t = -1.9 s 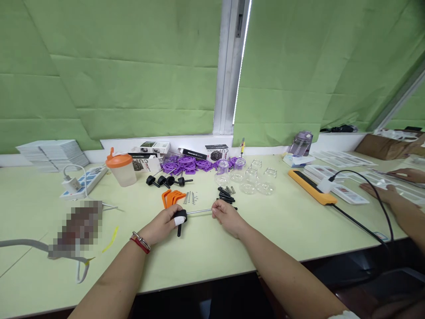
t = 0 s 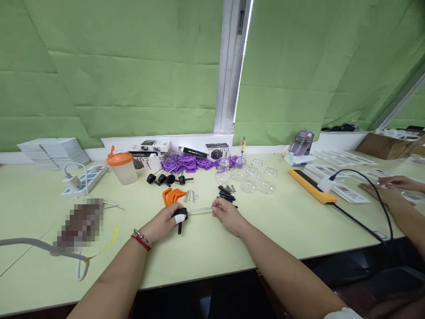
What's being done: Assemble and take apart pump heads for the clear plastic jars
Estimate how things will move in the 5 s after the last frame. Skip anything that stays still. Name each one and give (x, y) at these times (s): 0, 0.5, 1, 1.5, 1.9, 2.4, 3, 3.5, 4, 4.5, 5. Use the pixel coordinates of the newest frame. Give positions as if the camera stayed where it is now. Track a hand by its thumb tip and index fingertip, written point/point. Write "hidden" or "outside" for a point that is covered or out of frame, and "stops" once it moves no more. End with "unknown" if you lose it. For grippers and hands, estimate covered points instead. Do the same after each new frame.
black pump head with white dip tube: (182, 214) (182, 214) (182, 214) (182, 215) (182, 214) (182, 214) (182, 215) (182, 214) (143, 194) (134, 198) (135, 191)
left hand: (186, 215)/(184, 216) (185, 215)/(184, 216) (186, 215)/(185, 216) (187, 215)/(184, 216) (186, 214)/(185, 216) (186, 215)/(184, 215) (186, 215)/(184, 216) (186, 215)/(184, 215) (149, 193)/(144, 192) (139, 198)/(131, 199) (140, 193)/(130, 192)

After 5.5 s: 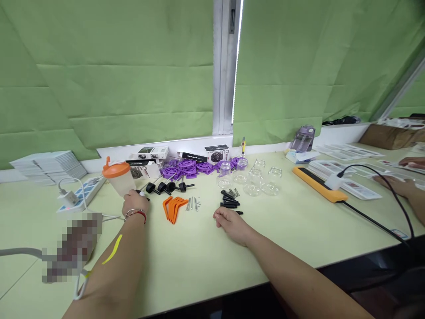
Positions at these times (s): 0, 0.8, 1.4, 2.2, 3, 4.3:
left hand: (143, 194)/(136, 193) (144, 201)/(131, 198) (174, 196)/(168, 184) (207, 215)/(207, 209) (202, 208)/(202, 210) (200, 209)/(200, 211)
right hand: (217, 215)/(216, 222) (217, 215)/(216, 220) (239, 205)/(239, 205) (208, 217)/(208, 220) (230, 196)/(228, 201) (229, 191)/(225, 192)

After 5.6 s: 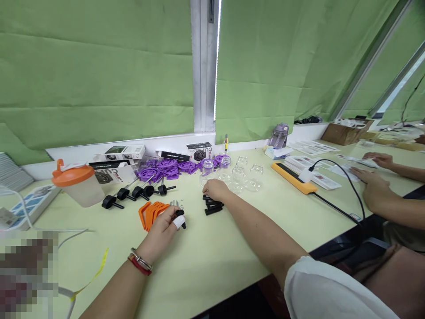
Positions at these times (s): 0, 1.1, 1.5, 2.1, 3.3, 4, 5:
left hand: (184, 218)/(184, 218) (190, 225)/(188, 226) stops
right hand: (208, 193)/(205, 196) (201, 189)/(199, 191) (187, 213)/(184, 216) (186, 214)/(182, 216) (228, 200)/(223, 196) (225, 196)/(223, 195) (187, 214)/(179, 205)

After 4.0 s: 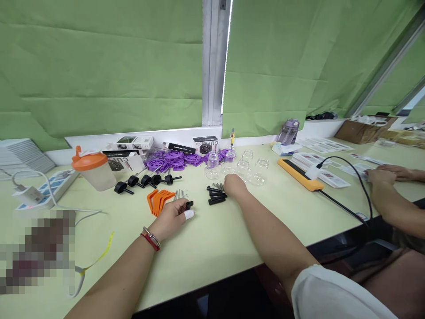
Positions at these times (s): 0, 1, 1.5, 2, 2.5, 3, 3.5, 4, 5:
black plastic pump body: (189, 206) (189, 205) (188, 207) (185, 215) (169, 225) (169, 224) (169, 225) (170, 227) (189, 212)
black plastic pump stem: (216, 201) (216, 201) (216, 201) (216, 201) (216, 201) (216, 201) (212, 202) (205, 202) hidden
left hand: (195, 212)/(190, 213) (195, 211)/(191, 213) (194, 212)/(193, 211) (186, 206)/(184, 200) (174, 196)/(174, 194) (175, 197)/(175, 195) (178, 198)/(177, 196) (182, 202)/(183, 194) (195, 215)/(196, 216)
right hand: (228, 188)/(226, 187) (191, 200)/(184, 192) (191, 205)/(184, 206) (188, 209)/(182, 207) (173, 216)/(169, 215) (178, 214)/(173, 209) (217, 206)/(213, 202) (208, 207)/(206, 205) unknown

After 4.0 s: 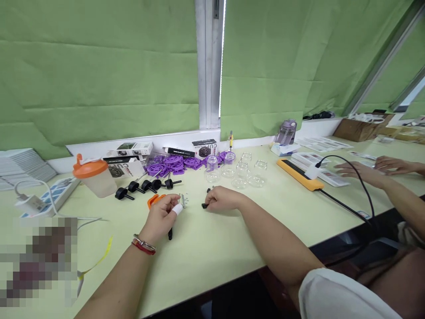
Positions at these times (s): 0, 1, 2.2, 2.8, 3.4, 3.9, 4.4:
black plastic pump body: (171, 232) (189, 217) stops
left hand: (183, 207)/(183, 198) (196, 219)/(197, 220) (195, 220)/(195, 223) stops

